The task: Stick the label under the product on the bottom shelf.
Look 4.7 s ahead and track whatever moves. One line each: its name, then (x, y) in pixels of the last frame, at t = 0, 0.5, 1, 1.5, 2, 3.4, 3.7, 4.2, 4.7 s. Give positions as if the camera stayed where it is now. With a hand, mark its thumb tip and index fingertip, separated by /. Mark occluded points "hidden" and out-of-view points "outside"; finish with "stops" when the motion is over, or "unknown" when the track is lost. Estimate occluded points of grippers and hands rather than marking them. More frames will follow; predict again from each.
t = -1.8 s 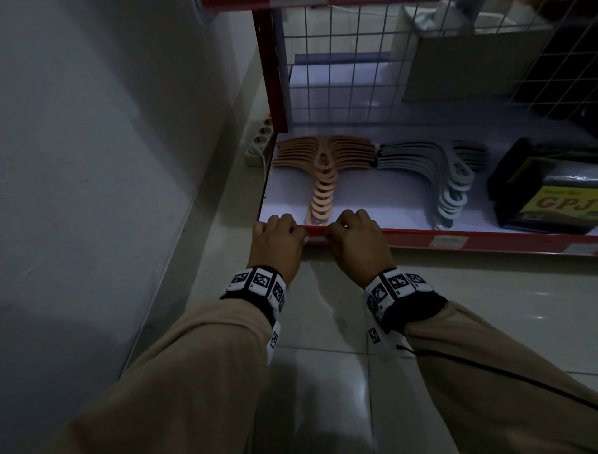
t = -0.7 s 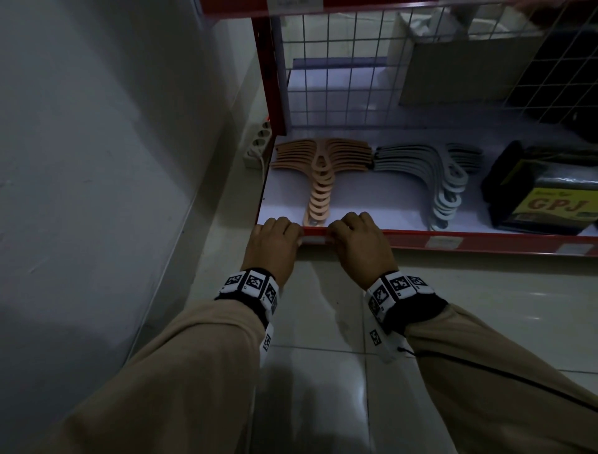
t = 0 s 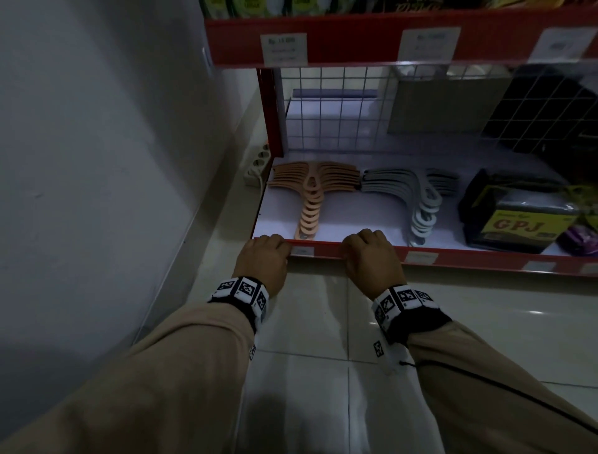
white 1.500 price label: (562, 44) (562, 44) (562, 44) (562, 44) (562, 44) hidden (557, 43) outside outside
left hand: (285, 257)/(289, 245) (367, 198)/(372, 174) (438, 81)/(442, 49) (541, 51)/(549, 5) (553, 65)/(561, 18) (539, 53)/(539, 19) (543, 55)/(537, 35) (584, 1)/(550, 2) (555, 8)/(542, 4)
right hand: (349, 255)/(347, 247) (412, 196)/(412, 185) (508, 89)/(512, 70) outside outside (588, 27)/(576, 23) (578, 31)/(575, 21) outside outside

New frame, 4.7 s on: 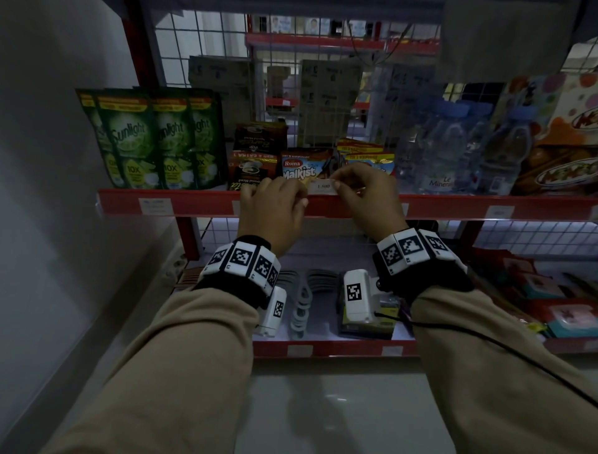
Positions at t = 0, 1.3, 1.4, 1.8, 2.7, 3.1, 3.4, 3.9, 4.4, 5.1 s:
white 1.500 price label: (322, 187) (308, 211) stops
white 1.500 price label: (404, 209) (404, 209) (404, 209) (404, 209) (404, 209) (384, 210) (388, 184) (372, 192) (371, 200) (373, 207)
left hand: (303, 198)/(300, 194) (292, 200)/(290, 198) (292, 199)/(290, 199) (291, 202)/(291, 196) (366, 221)/(367, 197) (366, 222)/(367, 200) (373, 206)/(366, 193) (369, 202)/(364, 196) stops
right hand: (337, 181)/(331, 179) (318, 204)/(317, 200) (319, 205)/(319, 199) (338, 208)/(337, 198) (391, 214)/(395, 201) (390, 212)/(391, 204) (401, 185)/(405, 177) (395, 191)/(390, 184) (394, 201)/(391, 197) (399, 209)/(394, 200)

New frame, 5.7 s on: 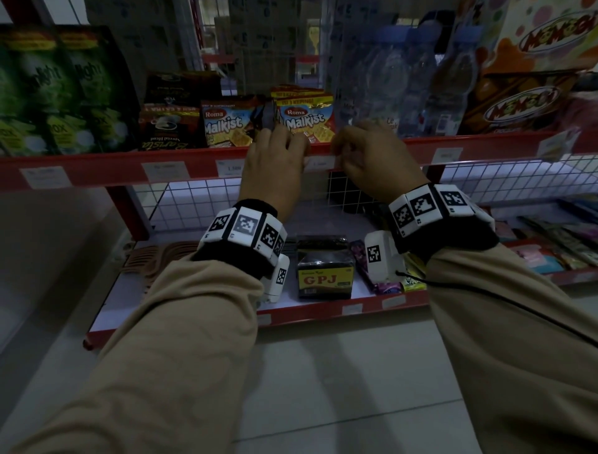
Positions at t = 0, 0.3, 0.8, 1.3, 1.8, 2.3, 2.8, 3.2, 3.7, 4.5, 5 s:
small white price label: (352, 309) (352, 309) (352, 309) (352, 309) (352, 309) (352, 309) (352, 309) (345, 306) (336, 301) (330, 310) (331, 313)
left hand: (301, 155)/(297, 146) (295, 166)/(296, 149) (309, 240)/(316, 209) (308, 333)/(313, 303) (309, 335)/(312, 304) (322, 332)/(326, 309) (327, 324)/(327, 310) (326, 326)/(327, 312) (330, 306)/(325, 300) (320, 312)/(318, 306) (320, 313)/(316, 309)
right hand: (344, 156)/(335, 150) (350, 163)/(342, 144) (353, 224)/(347, 207) (351, 331)/(344, 317) (349, 329)/(341, 308) (352, 323)/(348, 305) (357, 322)/(353, 310) (354, 321)/(354, 310) (342, 304)/(341, 296) (342, 310)/(338, 305) (344, 314)/(341, 309)

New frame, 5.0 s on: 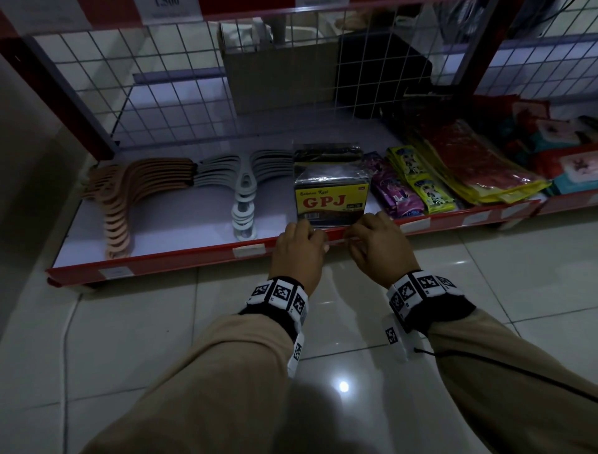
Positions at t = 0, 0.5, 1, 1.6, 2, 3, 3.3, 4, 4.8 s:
left hand: (324, 242)/(319, 237) (323, 242)/(322, 237) (315, 245)/(317, 238) (309, 255)/(316, 237) (313, 254)/(319, 237) outside outside (515, 5)/outside outside
right hand: (353, 243)/(349, 237) (357, 248)/(358, 237) (366, 251)/(358, 233) (375, 255)/(368, 239) (376, 253)/(367, 234) (503, 15)/outside outside outside outside

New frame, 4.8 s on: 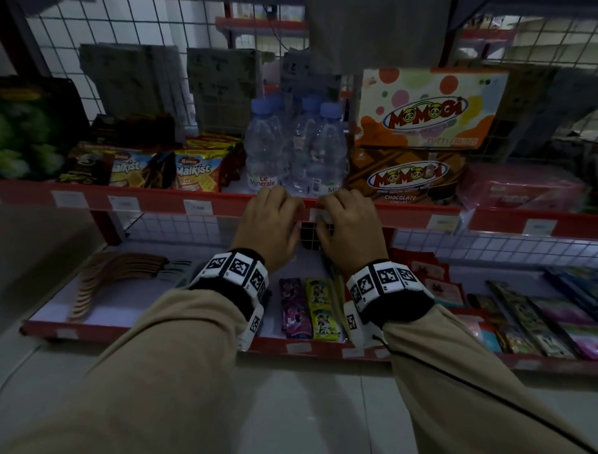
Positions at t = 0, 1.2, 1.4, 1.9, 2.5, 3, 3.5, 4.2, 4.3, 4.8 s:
white 3.500 price label: (318, 215) (299, 193) (301, 193) (293, 207) (291, 214) stops
left hand: (295, 226)/(294, 207) (286, 193)/(280, 197) (285, 201)/(280, 201) (279, 207)/(278, 198) (276, 206)/(273, 204) (276, 206)/(272, 204) (271, 210)/(269, 203) (284, 255)/(279, 219) (289, 264)/(288, 227) (285, 350)/(293, 327)
right hand: (322, 218)/(324, 208) (304, 196)/(305, 185) (312, 190)/(309, 187) (303, 202)/(300, 199) (302, 212)/(302, 205) (301, 213)/(302, 206) (308, 215)/(309, 204) (326, 239)/(322, 223) (324, 256)/(320, 240) (325, 359)/(319, 340)

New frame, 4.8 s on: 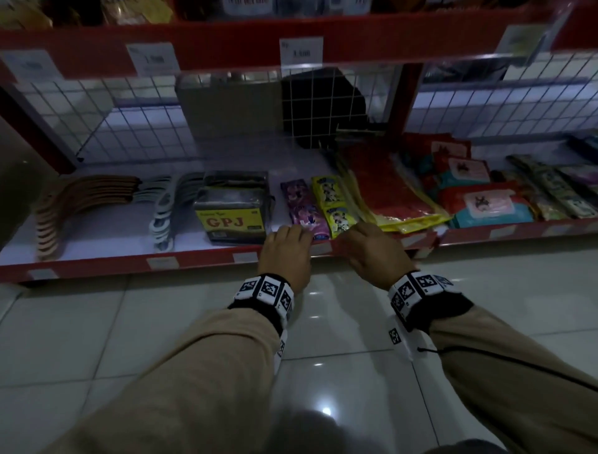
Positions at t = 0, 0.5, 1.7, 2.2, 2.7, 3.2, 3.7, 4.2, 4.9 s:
small white price label: (320, 248) (320, 248) (320, 248) (315, 240) (313, 245) (318, 236) (312, 248) (314, 253) (315, 254)
left hand: (305, 253)/(310, 228) (301, 268)/(306, 241) (300, 274)/(303, 249) (304, 260)/(301, 245) (303, 248)/(301, 247) (301, 253)/(298, 251) (300, 252)/(299, 243) (301, 252)/(297, 250) (299, 252)/(296, 249)
right hand: (352, 255)/(342, 238) (348, 271)/(340, 250) (331, 268)/(330, 255) (324, 242)/(326, 240) (315, 247)/(317, 239) (337, 232)/(332, 232) (329, 242)/(325, 240) (333, 253)/(331, 249) (334, 253)/(332, 248)

